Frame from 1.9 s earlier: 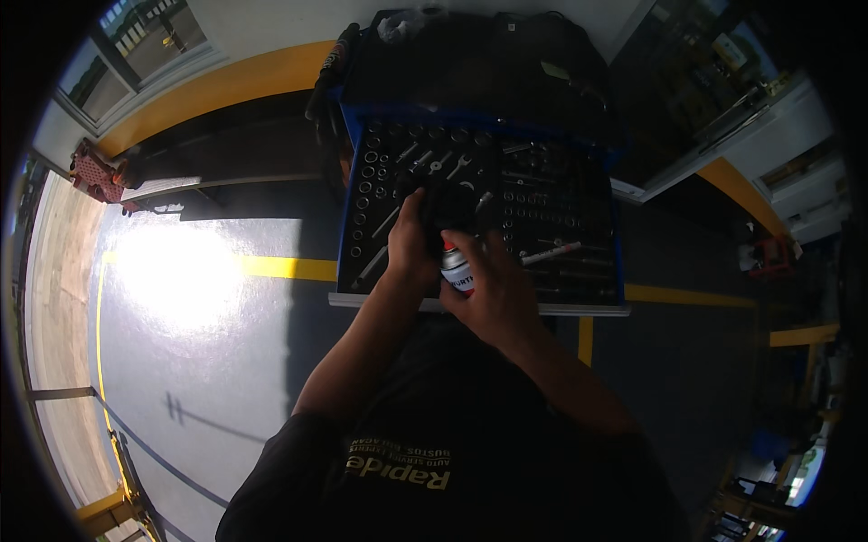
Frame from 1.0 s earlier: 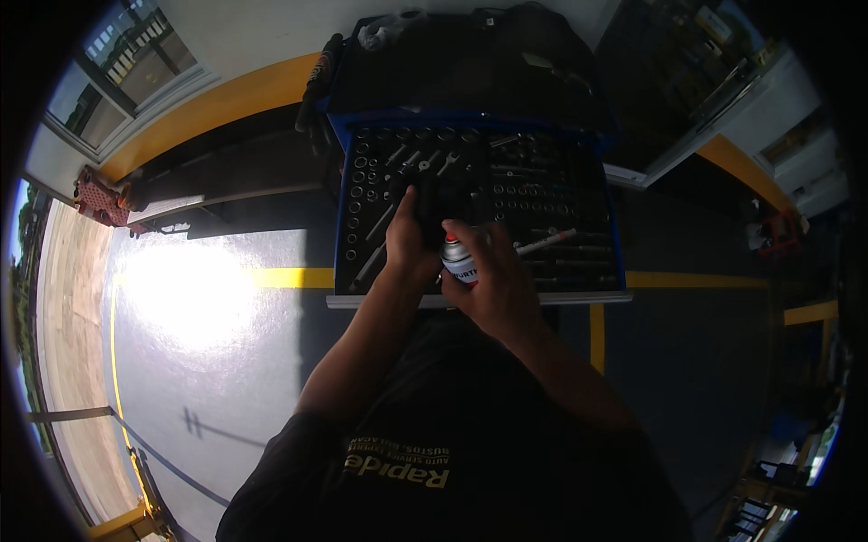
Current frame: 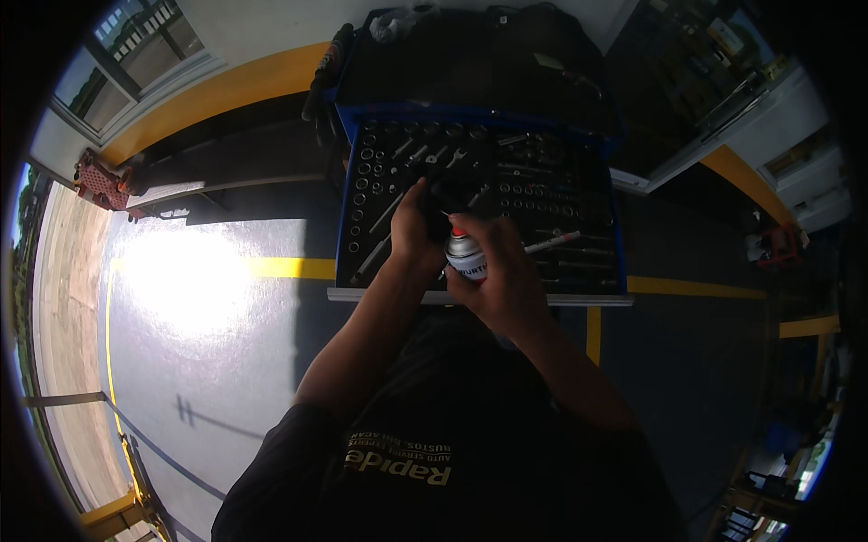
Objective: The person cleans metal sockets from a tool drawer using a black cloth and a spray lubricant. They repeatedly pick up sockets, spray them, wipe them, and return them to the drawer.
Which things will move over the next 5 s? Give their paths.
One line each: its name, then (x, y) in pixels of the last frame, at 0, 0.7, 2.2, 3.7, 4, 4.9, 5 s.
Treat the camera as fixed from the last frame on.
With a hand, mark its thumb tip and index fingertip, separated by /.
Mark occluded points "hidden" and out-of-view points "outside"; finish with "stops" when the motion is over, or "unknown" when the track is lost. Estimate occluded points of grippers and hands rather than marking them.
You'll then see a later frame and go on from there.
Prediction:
red and white spray can: (467, 257) (488, 252) (516, 49) stops
black cloth: (446, 199) (439, 192) (473, 223) (474, 230) (449, 225) (463, 261) (468, 259)
chrome socket: hidden hidden (607, 163) (509, 216) (509, 219) (480, 237) (481, 234)
left hand: (422, 179)/(450, 173) (409, 168)/(437, 156) (437, 198)/(483, 193) (495, 231)/(492, 215) (412, 185)/(464, 183) (449, 208)/(473, 203) (458, 227)/(483, 212)
right hand: (454, 271)/(458, 214) (463, 244)/(483, 175) (589, 184)/(605, 171) (511, 221)/(519, 226) (517, 226)/(520, 221) (490, 250)/(486, 238) (494, 246)/(490, 234)

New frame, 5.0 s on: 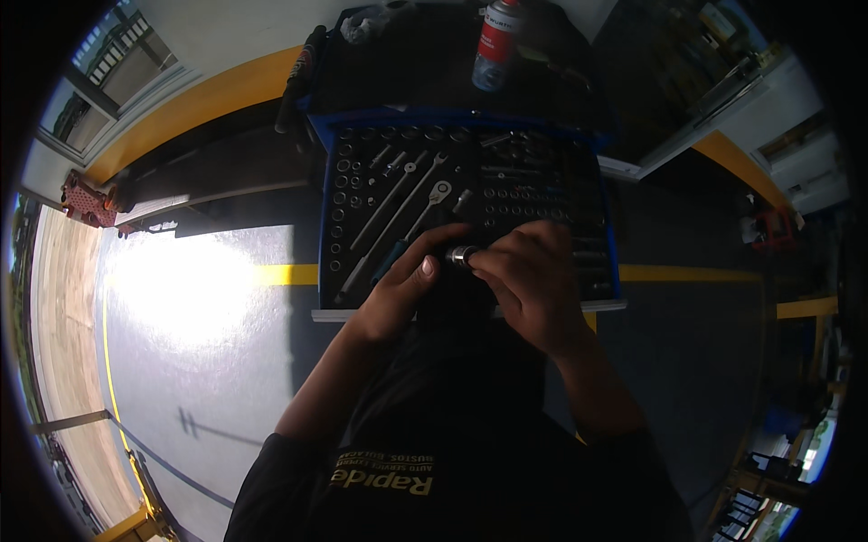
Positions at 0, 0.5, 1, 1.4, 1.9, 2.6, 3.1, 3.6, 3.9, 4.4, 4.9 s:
black cloth: (449, 282) (503, 260) (484, 270) (506, 256) (482, 264) (475, 272) (456, 281) (494, 257) (476, 267) (484, 274) (476, 291)
chrome socket: (461, 256) (460, 258) (458, 263) (446, 276) (471, 260) hidden hidden (433, 249) (431, 285) (457, 248) hidden
left hand: (436, 252)/(464, 229) (465, 275)/(461, 245) (449, 256)/(456, 281) (421, 243)/(432, 309) (449, 249)/(469, 278) (461, 277)/(458, 265) (448, 269)/(452, 283) (439, 265)/(443, 244) (461, 276)/(465, 248) (459, 265)/(454, 272) (467, 269)/(458, 269)
right hand: (475, 269)/(470, 258) (524, 245)/(517, 220) (460, 287)/(469, 257) (526, 250)/(519, 229) (473, 277)/(482, 258) (508, 237)/(457, 232) (457, 258)/(454, 245) (508, 233)/(481, 226) (471, 259)/(465, 230) (474, 278)/(472, 253) (490, 271)/(483, 256)

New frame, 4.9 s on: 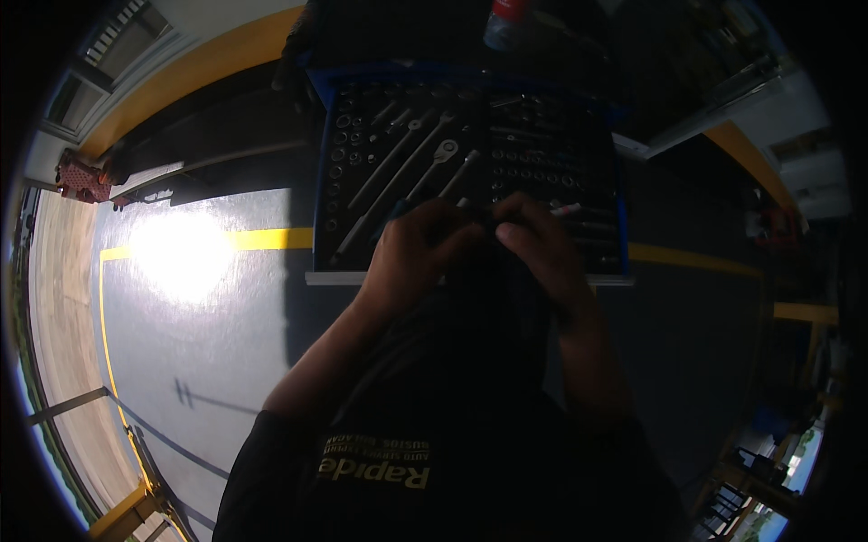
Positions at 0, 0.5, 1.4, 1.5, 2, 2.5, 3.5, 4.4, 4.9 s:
black cloth: (483, 255) (492, 248) (483, 257) (483, 258) (493, 268) (482, 266) (457, 249) (396, 241) (395, 241)
chrome socket: hidden hidden hidden hidden hidden hidden hidden (313, 252) (316, 215)
left hand: (474, 231)/(463, 230) (474, 239)/(462, 229) (471, 239)/(471, 221) (474, 237)/(467, 228) (484, 257)/(485, 245) (473, 247)/(474, 231) (443, 234)/(450, 238) (329, 260)/(319, 243) (326, 222)/(315, 209)
right hand: (500, 234)/(492, 218) (480, 249)/(487, 229) (491, 247)/(488, 234) (489, 250)/(488, 235) (499, 246)/(501, 246) (493, 246)/(496, 241) (458, 240)/(461, 219) (348, 215)/(339, 201) (349, 218)/(344, 202)

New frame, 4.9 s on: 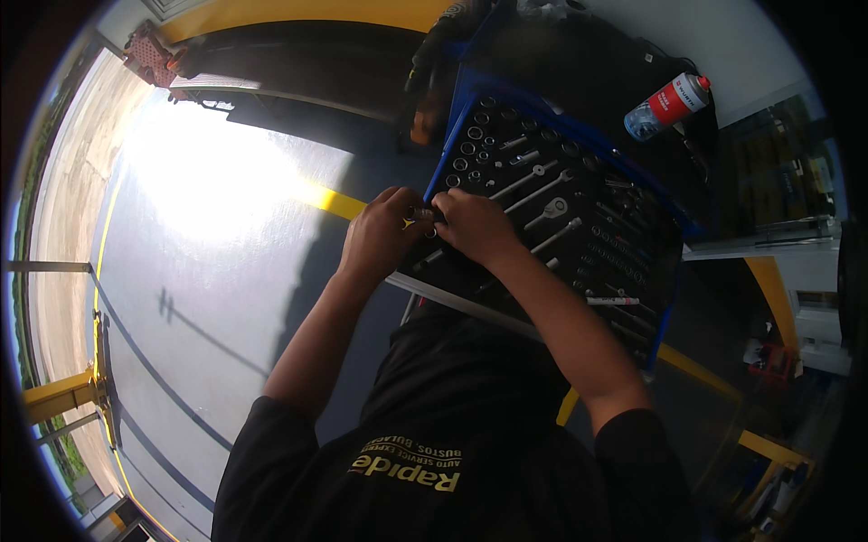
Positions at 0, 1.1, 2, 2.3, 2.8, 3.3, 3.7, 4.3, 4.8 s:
black cloth: (475, 268) (561, 281) (573, 304) (569, 307) (551, 320) (549, 302) (536, 305) (529, 303) (529, 320)
chrome socket: hidden (532, 230) (557, 288) (546, 279) (582, 295) (580, 309) (561, 301) (560, 306) hidden
left hand: (425, 226)/(417, 207) (446, 227)/(445, 197) (544, 291)/(556, 276) (537, 288)/(545, 270) (551, 304)/(563, 270) (534, 298)/(553, 263) (521, 312)/(534, 256) (530, 307)/(540, 272) (524, 313)/(533, 296)
right hand: (439, 227)/(440, 209) (553, 233)/(539, 223) (608, 268)/(579, 249) (597, 277)/(584, 249) (589, 311)/(602, 288) (577, 329)/(586, 305) (553, 319)/(572, 300) (552, 319)/(571, 299) (553, 319)/(562, 306)

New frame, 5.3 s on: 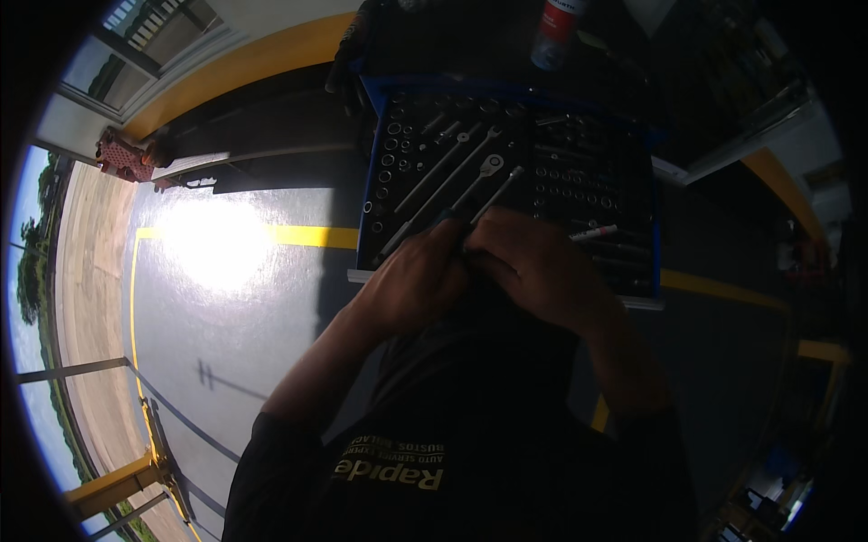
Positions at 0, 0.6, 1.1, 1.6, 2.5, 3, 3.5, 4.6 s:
black cloth: (461, 271) (463, 275) (460, 276) (461, 276) (461, 277) (458, 282) (459, 287) (460, 228)
chrome socket: hidden (471, 247) (466, 244) hidden hidden (469, 250) (468, 242) (515, 230)
left hand: (455, 262)/(456, 246) (451, 264)/(457, 249) (451, 259)/(454, 243) (446, 260)/(450, 246) (449, 265)/(452, 249) (443, 263)/(454, 251) (434, 248)/(452, 245) (392, 193)/(458, 175)
right hand: (472, 260)/(476, 243) (475, 254)/(479, 242) (469, 257)/(469, 243) (471, 259)/(467, 240) (469, 264)/(468, 245) (469, 260)/(467, 242) (479, 244)/(476, 226) (529, 237)/(531, 215)

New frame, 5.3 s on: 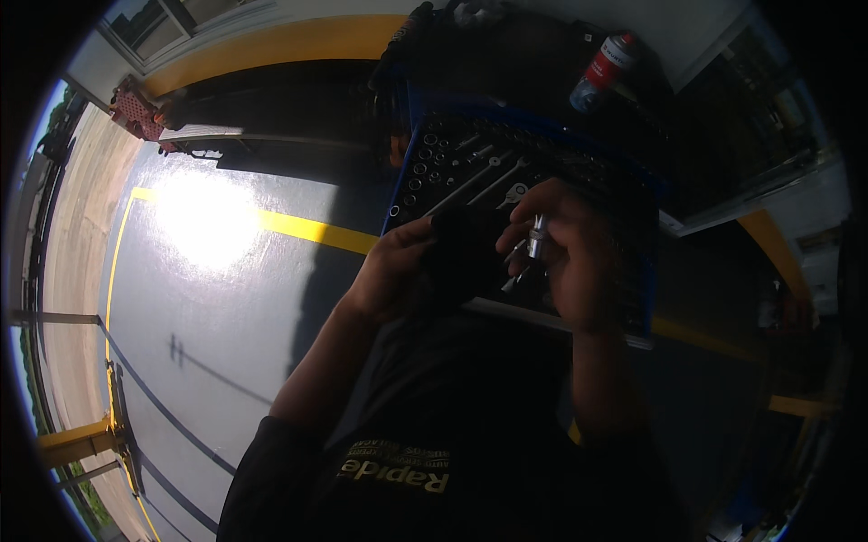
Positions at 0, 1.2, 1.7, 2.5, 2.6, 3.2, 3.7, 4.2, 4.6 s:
black cloth: (464, 255) (412, 268) (415, 251) (417, 271) (430, 267) (451, 266) (454, 270) (463, 280) (492, 275)
chrome socket: (537, 240) (466, 259) (453, 283) (475, 234) (469, 239) (472, 257) (474, 271) (495, 284) hidden
left hand: (435, 241)/(462, 219) (389, 252)/(416, 228) (379, 240)/(413, 219) (429, 259)/(427, 219) (446, 260)/(450, 227) (442, 216)/(470, 217) (481, 282)/(493, 229) (461, 263)/(494, 237) (497, 254)/(498, 240)
right hand: (542, 231)/(510, 213) (422, 262)/(405, 217) (415, 290)/(406, 228) (476, 255)/(479, 175) (472, 255)/(471, 173) (493, 273)/(492, 228) (518, 258)/(506, 239) (512, 287)/(508, 264) (509, 260)/(518, 248)

